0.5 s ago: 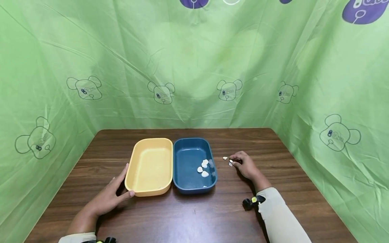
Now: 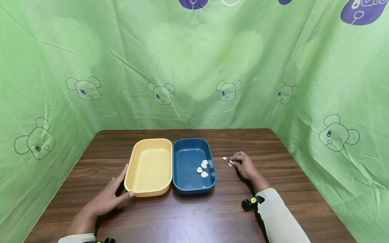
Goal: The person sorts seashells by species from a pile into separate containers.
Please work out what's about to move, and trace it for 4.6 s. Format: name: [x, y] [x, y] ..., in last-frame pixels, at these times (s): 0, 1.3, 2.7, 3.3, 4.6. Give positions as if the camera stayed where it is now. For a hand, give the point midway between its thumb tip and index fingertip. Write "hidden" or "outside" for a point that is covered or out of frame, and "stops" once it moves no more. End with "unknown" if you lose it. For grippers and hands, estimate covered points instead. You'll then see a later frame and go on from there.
small white seashell: [230, 161] [231, 161] [233, 155] [227, 153] [181, 163]
right hand: [230, 163] [231, 162] [231, 155] [225, 154] [179, 165]

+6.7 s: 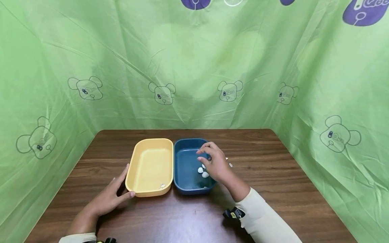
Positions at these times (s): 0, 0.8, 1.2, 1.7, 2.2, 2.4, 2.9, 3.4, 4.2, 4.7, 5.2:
small grey-white seashell: [231, 165] [231, 165] [231, 165] [231, 165] [231, 165] [230, 165] [232, 165] [233, 163] [233, 163] [234, 159] [228, 152]
right hand: [196, 157] [222, 157] [230, 159] [234, 161] [230, 165] [229, 166] [231, 166] [232, 165] [235, 164] [236, 159] [229, 151]

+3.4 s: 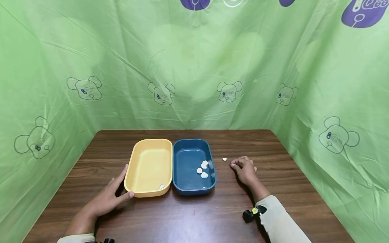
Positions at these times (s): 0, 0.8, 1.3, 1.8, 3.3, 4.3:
small grey-white seashell: [232, 164] [232, 164] [233, 160] [227, 153] [184, 155] [168, 170]
right hand: [231, 166] [234, 164] [235, 160] [228, 152] [182, 156] [166, 162]

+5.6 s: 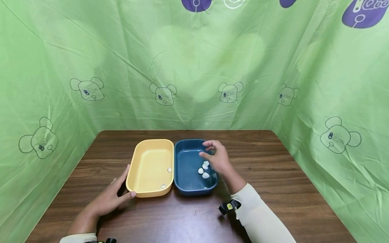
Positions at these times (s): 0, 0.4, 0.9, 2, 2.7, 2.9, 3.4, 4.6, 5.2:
small cream pointed seashell: [226, 160] [226, 160] [226, 160] [225, 159] [225, 159] [226, 159] [227, 156] [218, 145] [195, 149]
right hand: [200, 150] [213, 150] [224, 152] [226, 161] [226, 162] [226, 161] [227, 159] [217, 147] [194, 151]

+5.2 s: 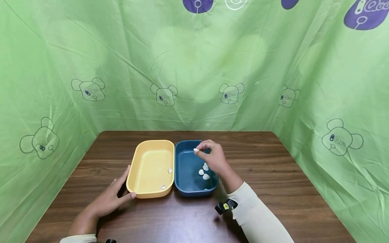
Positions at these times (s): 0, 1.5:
right hand: [194, 152] [162, 166]

